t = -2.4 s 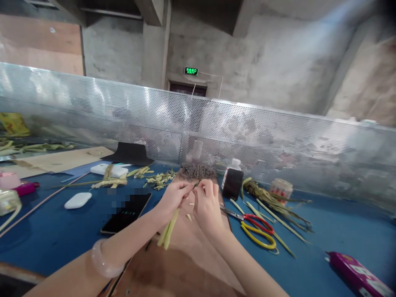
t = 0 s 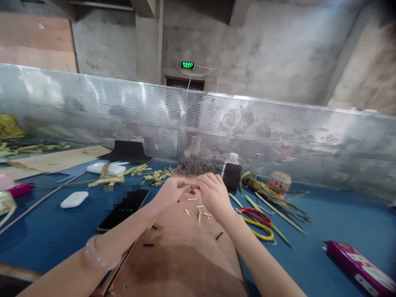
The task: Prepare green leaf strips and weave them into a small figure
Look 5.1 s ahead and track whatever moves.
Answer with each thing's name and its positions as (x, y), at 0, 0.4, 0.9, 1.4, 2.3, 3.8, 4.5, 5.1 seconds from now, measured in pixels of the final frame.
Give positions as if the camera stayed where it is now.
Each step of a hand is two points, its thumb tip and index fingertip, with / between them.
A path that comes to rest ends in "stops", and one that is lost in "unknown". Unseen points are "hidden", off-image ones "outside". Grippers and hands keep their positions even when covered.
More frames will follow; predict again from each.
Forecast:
bunch of green leaf strips: (176, 196) (181, 200) (185, 197) (185, 188) (182, 201) (194, 235) (196, 247) (199, 250)
black tying cord: hidden (201, 197) (202, 194) (199, 185) (194, 185) (202, 255) (209, 267) (204, 263)
left hand: (196, 188)/(194, 192) (200, 203)/(202, 204) (204, 203)/(202, 204) unknown
right hand: (198, 187)/(193, 192) (206, 189)/(202, 197) (206, 183)/(209, 189) (204, 179)/(207, 187) (199, 185)/(197, 193) (205, 256)/(211, 261) (204, 257)/(208, 265) (214, 270)/(203, 261)

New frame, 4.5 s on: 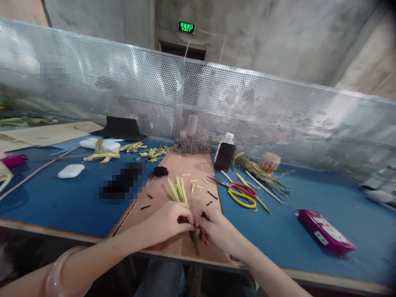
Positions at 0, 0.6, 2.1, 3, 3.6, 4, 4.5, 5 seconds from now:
black tying cord: (196, 224) (192, 222) (190, 222) (189, 224) (192, 222) (188, 227) (189, 221) (188, 221)
left hand: (194, 227)/(194, 231) (190, 224)/(193, 229) (186, 221)/(191, 227) (186, 223)/(192, 226) (186, 224)/(188, 229) (186, 219)/(187, 227) (187, 223)/(187, 230) (187, 225)/(189, 230)
right hand: (192, 218)/(196, 224) (201, 227)/(191, 221) (195, 231)/(188, 228) (196, 230)/(190, 233) (198, 226)/(195, 228) (203, 228)/(200, 233) (198, 225)/(189, 229) (195, 221)/(188, 227)

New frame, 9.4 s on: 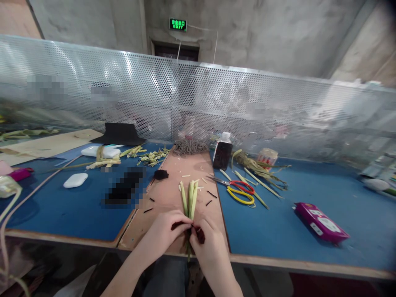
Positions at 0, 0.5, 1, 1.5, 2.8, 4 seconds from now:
black tying cord: (191, 226) (191, 228) (190, 226) (190, 223) (187, 221) (186, 220)
left hand: (189, 225)/(195, 226) (190, 222)/(191, 228) (189, 222)/(189, 229) (188, 223)/(191, 227) (184, 221)/(188, 224) (181, 223)/(186, 226)
right hand: (199, 232)/(194, 235) (198, 230)/(194, 235) (196, 231)/(190, 234) (195, 228)/(193, 230) (193, 228)/(188, 225) (192, 230)/(186, 225)

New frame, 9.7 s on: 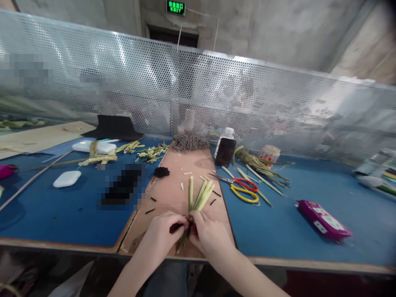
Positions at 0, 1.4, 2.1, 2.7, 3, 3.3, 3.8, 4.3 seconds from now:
right hand: (196, 229)/(191, 222) (199, 227)/(198, 224) (198, 220)/(188, 221) (200, 226)/(198, 225) (202, 227)/(199, 226) (205, 230)/(204, 230) (208, 236)/(209, 242) (206, 236)/(205, 234)

